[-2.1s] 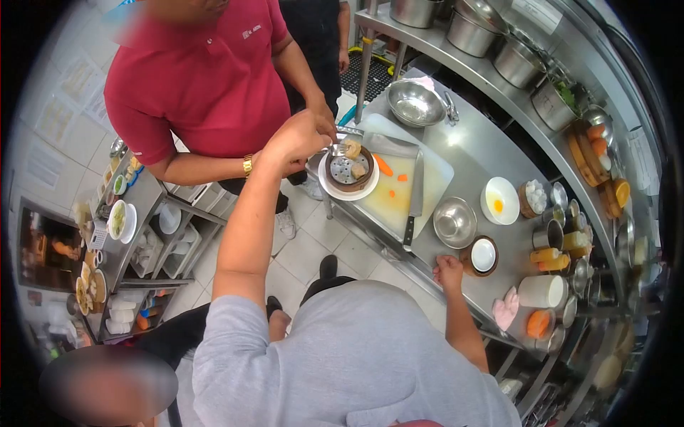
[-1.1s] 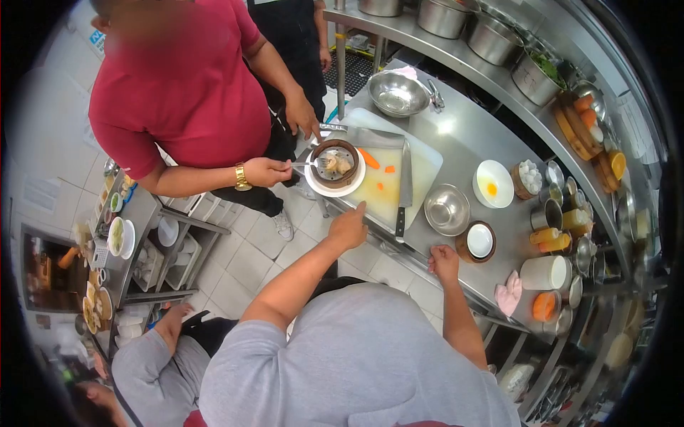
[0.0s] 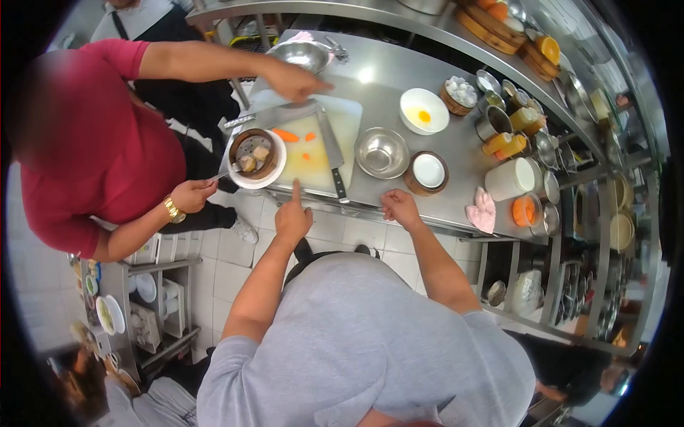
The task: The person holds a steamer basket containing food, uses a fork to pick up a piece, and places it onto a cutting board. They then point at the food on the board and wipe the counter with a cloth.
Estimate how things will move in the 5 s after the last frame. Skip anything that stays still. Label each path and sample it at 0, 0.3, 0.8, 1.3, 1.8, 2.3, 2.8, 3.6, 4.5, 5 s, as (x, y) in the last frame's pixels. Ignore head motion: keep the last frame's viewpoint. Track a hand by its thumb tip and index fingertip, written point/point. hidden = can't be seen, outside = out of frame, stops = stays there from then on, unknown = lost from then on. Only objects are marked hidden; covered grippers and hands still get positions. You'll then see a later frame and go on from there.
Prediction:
left hand: (308, 212)/(292, 180) (306, 211)/(290, 181) (305, 212)/(289, 183) (305, 214)/(289, 183) (307, 213)/(290, 182) (311, 214)/(291, 182) (311, 214)/(291, 182) (313, 217)/(290, 183) (312, 217)/(289, 184) (254, 193)/(255, 193)

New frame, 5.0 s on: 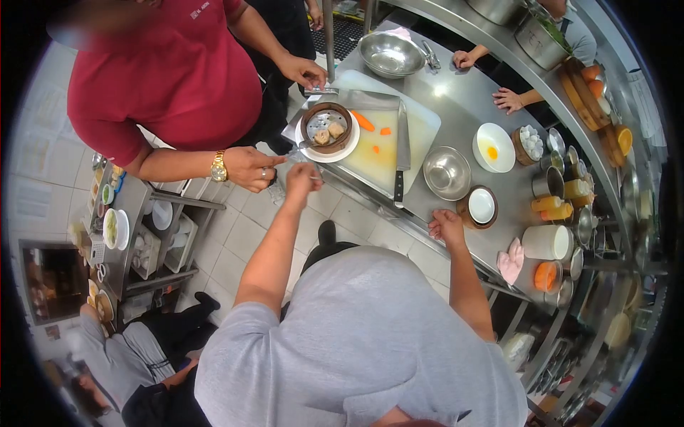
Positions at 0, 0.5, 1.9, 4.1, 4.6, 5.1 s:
bamboo steamer basket on white plate: (326, 129) (327, 130) (450, 153) (481, 185) (469, 177) (451, 166)
left hand: (314, 165)/(314, 165) (305, 147)/(303, 142) (418, 205)/(422, 163) (411, 177)/(440, 165) (398, 179)/(427, 162) (391, 175)/(413, 158)

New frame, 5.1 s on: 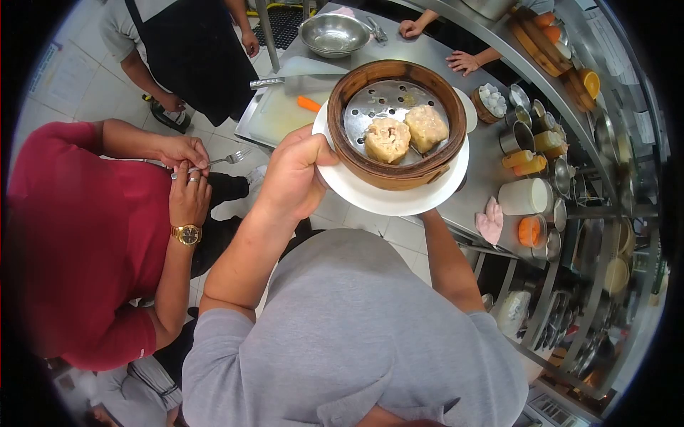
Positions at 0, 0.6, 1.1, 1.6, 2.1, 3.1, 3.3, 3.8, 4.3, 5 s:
bamboo steamer basket on white plate: (394, 128) (289, 131) (269, 130) (284, 118) stops
left hand: (329, 149)/(351, 127) (276, 163)/(280, 143) (266, 156)/(261, 141) (278, 162)/(279, 155) (292, 240)/(289, 246) (325, 259)/(318, 256) (330, 264)/(327, 261) (272, 333)/(267, 333) (305, 319)/(302, 319) (352, 291)/(349, 290)

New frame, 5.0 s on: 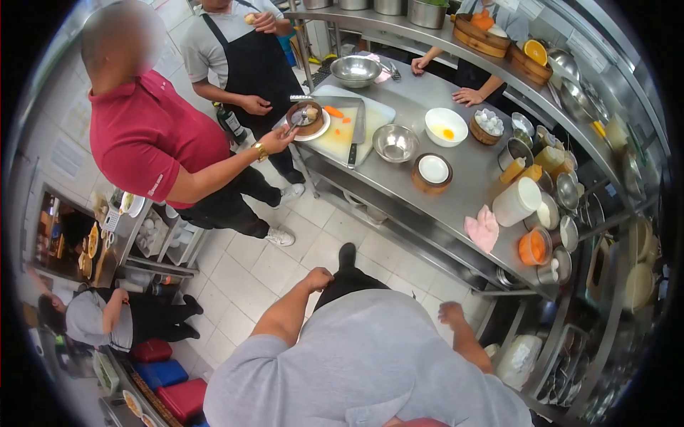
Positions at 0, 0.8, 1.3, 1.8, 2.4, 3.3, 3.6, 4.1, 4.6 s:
left hand: (332, 275)/(331, 276) (308, 114)/(306, 101) (311, 101)/(306, 104) (293, 100)/(288, 100) (283, 102)/(277, 102) (295, 96)/(290, 95) (331, 128)/(328, 128) (330, 146)/(329, 139) (331, 148)/(330, 141)
right hand: (439, 304)/(438, 307) (461, 195)/(471, 196) stops

